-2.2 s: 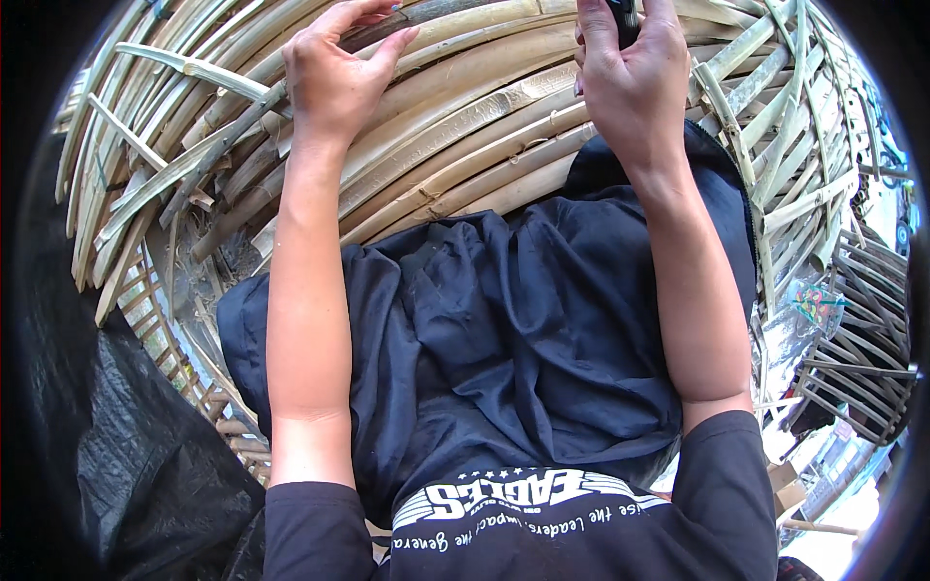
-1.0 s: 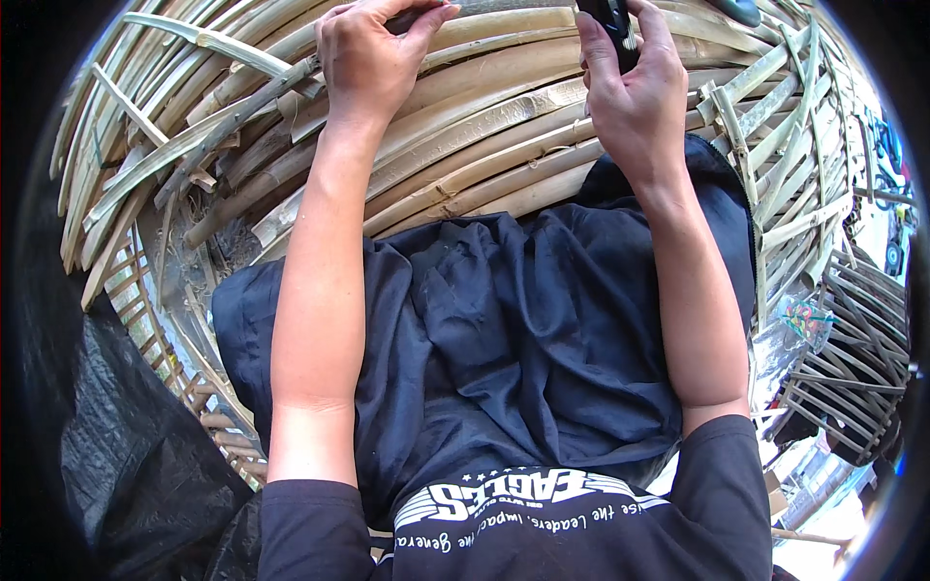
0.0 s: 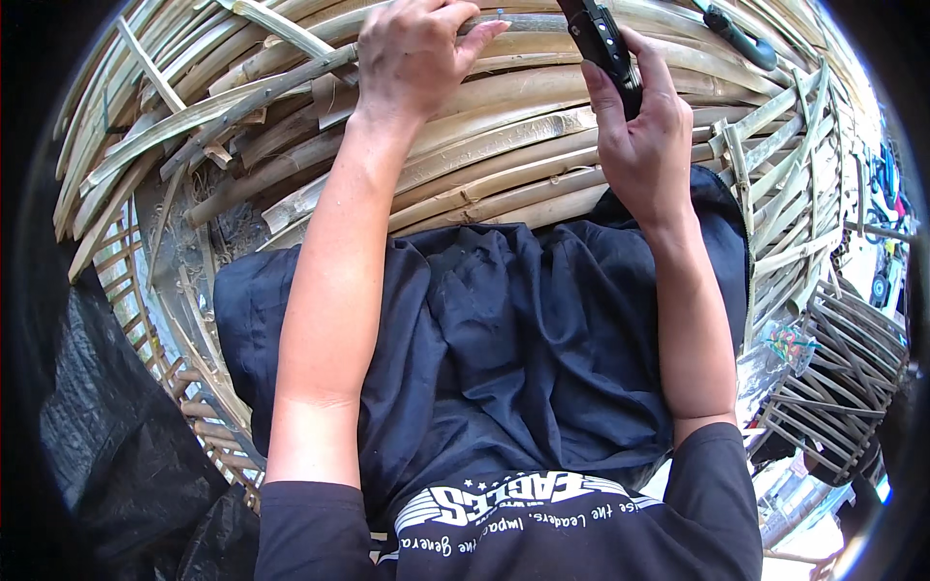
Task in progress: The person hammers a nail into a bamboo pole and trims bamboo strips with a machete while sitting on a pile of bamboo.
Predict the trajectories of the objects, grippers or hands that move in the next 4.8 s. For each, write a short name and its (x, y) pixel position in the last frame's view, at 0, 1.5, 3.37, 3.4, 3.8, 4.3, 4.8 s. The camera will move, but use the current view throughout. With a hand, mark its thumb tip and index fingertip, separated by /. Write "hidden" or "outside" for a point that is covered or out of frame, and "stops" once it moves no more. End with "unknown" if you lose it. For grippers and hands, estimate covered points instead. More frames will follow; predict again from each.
black multi-tool claw hammer: (602, 44) (569, 34) (547, 46) (552, 48) (573, 36) (587, 37) (634, 34)
left hand: (499, 26)/(482, 20) (508, 64)/(452, 22) (510, 64)/(464, 18) (508, 68)/(463, 22) (505, 64)/(461, 21) (507, 65)/(458, 24) (510, 53)/(458, 23)
right hand: (586, 67)/(606, 34) (574, 82)/(590, 26) (566, 85)/(588, 32) (559, 93)/(575, 39) (561, 80)/(581, 31) (578, 76)/(598, 22) (617, 60)/(644, 35)

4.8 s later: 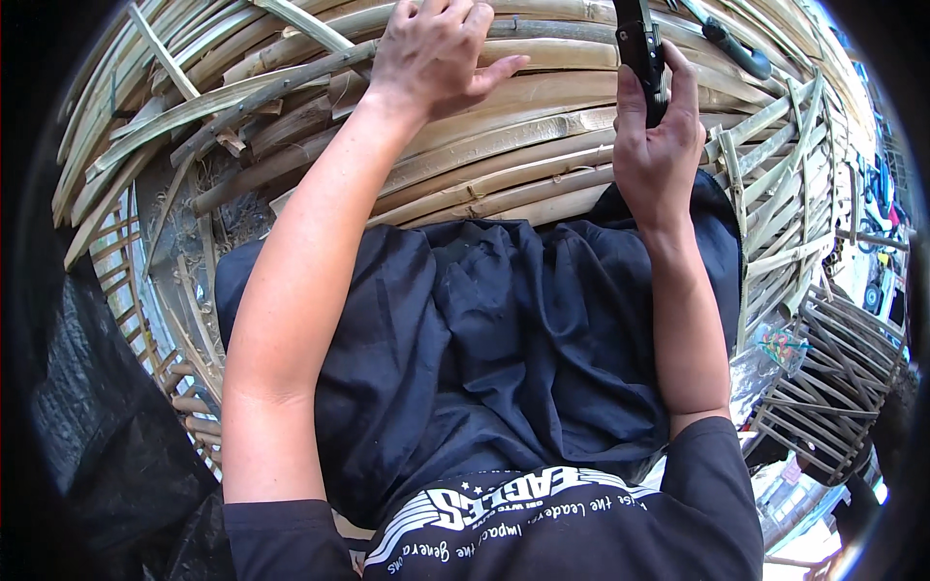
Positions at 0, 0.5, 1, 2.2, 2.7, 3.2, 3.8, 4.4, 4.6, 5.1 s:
black multi-tool claw hammer: (639, 44) (611, 50) (616, 49) (579, 45) (612, 42) (587, 50) (618, 45) (550, 61) (608, 55) (666, 47)
left hand: (521, 57)/(473, 26) (514, 58)/(486, 33) (519, 57)/(482, 32) (512, 61)/(489, 27) (513, 60)/(485, 30) (512, 59)/(484, 30) (514, 56)/(480, 30) (512, 59)/(485, 24) (515, 59)/(482, 29) (540, 48)/(521, 11)
right hand: (623, 67)/(649, 45) (597, 77)/(623, 42) (601, 74)/(628, 46) (572, 83)/(581, 29) (601, 71)/(630, 21) (586, 80)/(603, 34) (608, 66)/(634, 14) (558, 92)/(561, 37) (597, 74)/(629, 21) (652, 59)/(671, 35)

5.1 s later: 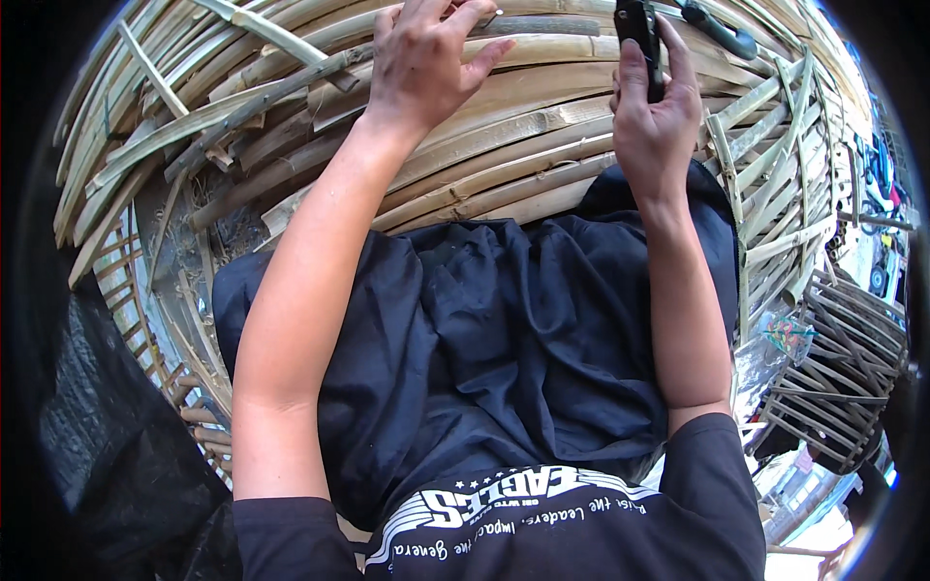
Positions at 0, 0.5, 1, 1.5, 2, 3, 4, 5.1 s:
black multi-tool claw hammer: (638, 32) (598, 35) (559, 41) (549, 42) (546, 42) (555, 59) stops
small metal nail: (490, 17) (484, 16) (478, 13) (483, 20) (478, 23) (469, 31) (470, 31) (478, 43)
left hand: (511, 44)/(488, 10) (484, 18)/(474, 11) (485, 14)/(469, 11) (490, 21)/(475, 16) (451, 8)/outside (479, 36)/(467, 31) (480, 36)/(469, 33) (481, 43)/(475, 41)
right hand: (624, 45)/(644, 19) (596, 43)/(613, 12) (555, 66)/(574, 35) (547, 73)/(567, 36) (545, 71)/(565, 30) (555, 93)/(567, 36) (555, 99)/(563, 42) (553, 106)/(567, 42)

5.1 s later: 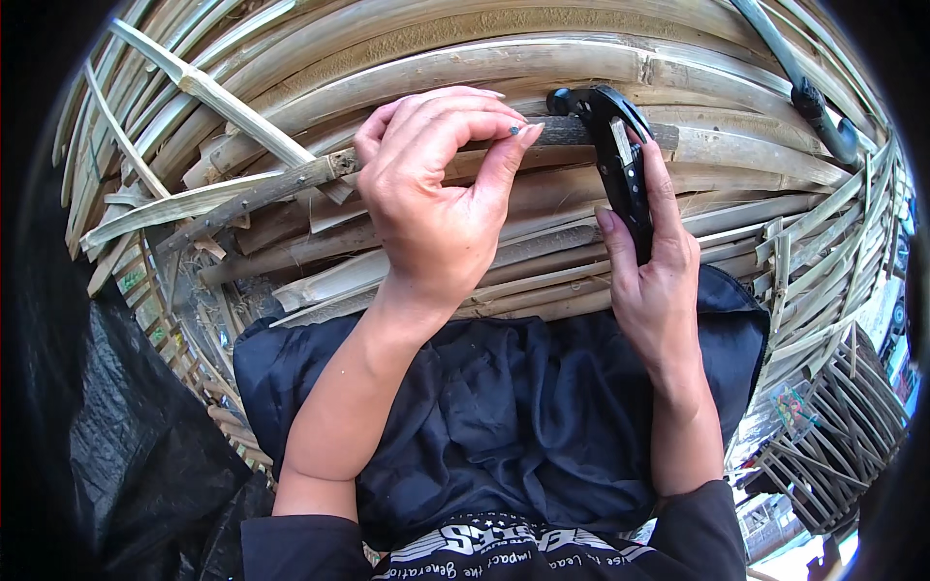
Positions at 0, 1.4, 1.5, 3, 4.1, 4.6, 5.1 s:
black multi-tool claw hammer: (619, 154) (701, 287) (640, 291) (699, 494) (669, 455) (675, 462) (681, 453)
small metal nail: (516, 129) (534, 373) (503, 369) hidden hidden hidden hidden
left hand: (520, 127)/(511, 129) (532, 386)/(537, 363) (497, 381)/(503, 359) (620, 494)/(626, 486) (616, 474)/(620, 463) stops
right hand: (606, 213)/(642, 128) (686, 326)/(687, 262) (634, 332)/(637, 266) (684, 482)/(693, 485) (650, 453)/(654, 456) (662, 459)/(659, 465) (662, 449)/(666, 454)

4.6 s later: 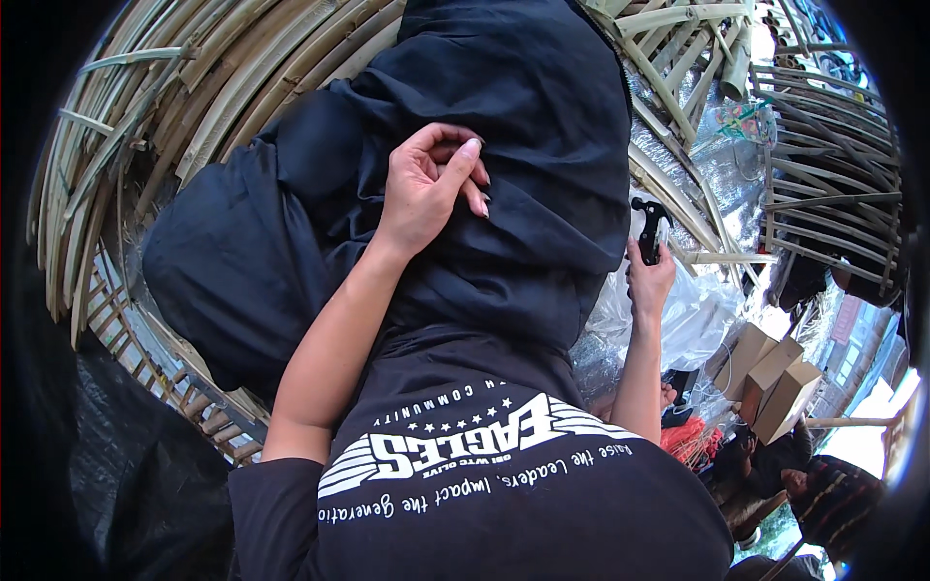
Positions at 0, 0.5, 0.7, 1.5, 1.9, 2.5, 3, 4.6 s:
black multi-tool claw hammer: (650, 235) (654, 229) (641, 220) (647, 201) (646, 204) (684, 184) outside hidden
right hand: (630, 237)/(636, 251) (629, 234)/(638, 239) (622, 229)/(633, 222) (622, 207)/(631, 211) (623, 208)/(632, 213) (664, 177)/(668, 188) outside unknown

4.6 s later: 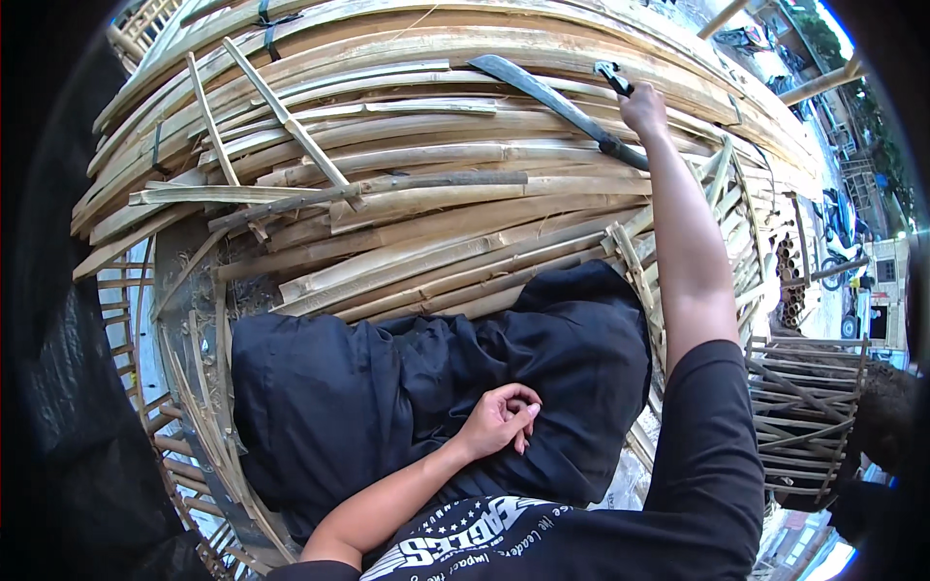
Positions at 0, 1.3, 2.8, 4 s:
black multi-tool claw hammer: (619, 83) (613, 111) stops
machete with dark handle: (561, 106) (555, 122) (571, 135) (521, 189)
left hand: (537, 408)/(539, 407) (533, 401)/(535, 400) (454, 236)/(420, 172) unknown
right hand: (623, 96)/(626, 90) (623, 189)/(635, 169) (794, 188)/(763, 161) (820, 230)/(774, 135)

